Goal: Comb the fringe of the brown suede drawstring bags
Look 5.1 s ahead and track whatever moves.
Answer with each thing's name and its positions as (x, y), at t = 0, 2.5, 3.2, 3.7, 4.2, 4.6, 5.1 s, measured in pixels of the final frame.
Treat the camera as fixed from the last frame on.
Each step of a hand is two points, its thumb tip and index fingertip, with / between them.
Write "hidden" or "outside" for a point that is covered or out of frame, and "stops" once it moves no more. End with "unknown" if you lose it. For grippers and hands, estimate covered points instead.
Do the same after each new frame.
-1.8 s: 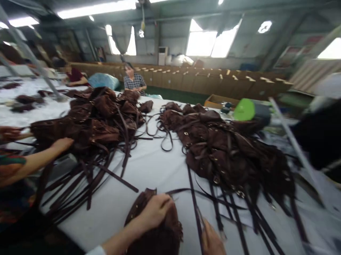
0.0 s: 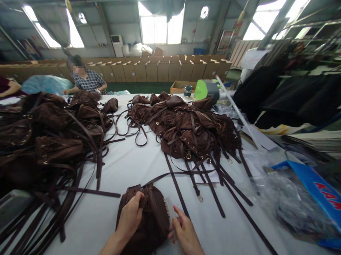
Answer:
brown suede fringed drawstring bag: (144, 220) (130, 231) (140, 233) (143, 231) (133, 223) (128, 220) (129, 222)
white comb: (170, 216) (161, 213) (164, 229) (155, 217) (143, 222) (131, 227) (136, 222)
left hand: (142, 200)/(145, 200) (150, 237)/(155, 222) (142, 219)/(146, 213) (136, 230)/(140, 215) (129, 214)/(135, 208) (114, 201)/(111, 190) (136, 227)/(144, 223)
right hand: (172, 212)/(172, 203) (162, 213)/(154, 217) (160, 220)/(160, 222) (153, 207)/(151, 204) (134, 216)/(133, 219) (127, 215)/(125, 226) (136, 210)/(134, 225)

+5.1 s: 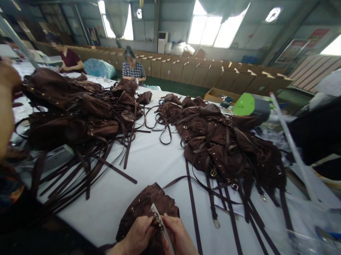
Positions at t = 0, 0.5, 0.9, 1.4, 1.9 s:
brown suede fringed drawstring bag: (148, 216) (138, 219) (147, 209) (141, 219) (144, 222)
white comb: (161, 223) (218, 217) (184, 219) (152, 221) hidden
left hand: (155, 225)/(160, 224) (143, 213)/(144, 220) (147, 209)/(151, 209) (150, 235)/(153, 225) (150, 239)/(151, 240)
right hand: (164, 211)/(158, 224) (209, 217)/(197, 212) (142, 222)/(142, 222) (154, 217)/(150, 231) unknown

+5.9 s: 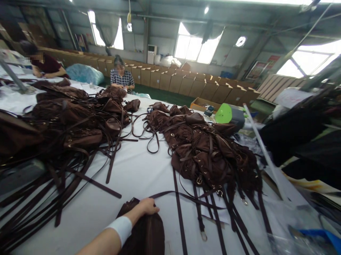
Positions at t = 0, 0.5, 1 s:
brown suede fringed drawstring bag: (143, 230) (136, 235) (119, 235)
left hand: (159, 207)/(156, 205) (148, 198)/(145, 205) (147, 200)/(146, 205)

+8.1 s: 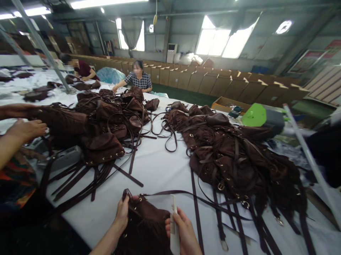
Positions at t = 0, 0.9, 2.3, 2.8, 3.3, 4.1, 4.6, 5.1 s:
brown suede fringed drawstring bag: (145, 228) (138, 229) (149, 215) (145, 224) (147, 222) (135, 225) (144, 227) hidden
white comb: (174, 223) hidden hidden (162, 219) (174, 207) (145, 215) (155, 213) (183, 200)
left hand: (131, 192)/(137, 197) (144, 196)/(147, 194) (156, 220)/(152, 221) (157, 219)/(161, 218) (151, 202)/(149, 212) (140, 183)/(149, 179) (154, 216)/(156, 220) unknown
right hand: (171, 209)/(171, 207) (134, 211)/(131, 220) unknown

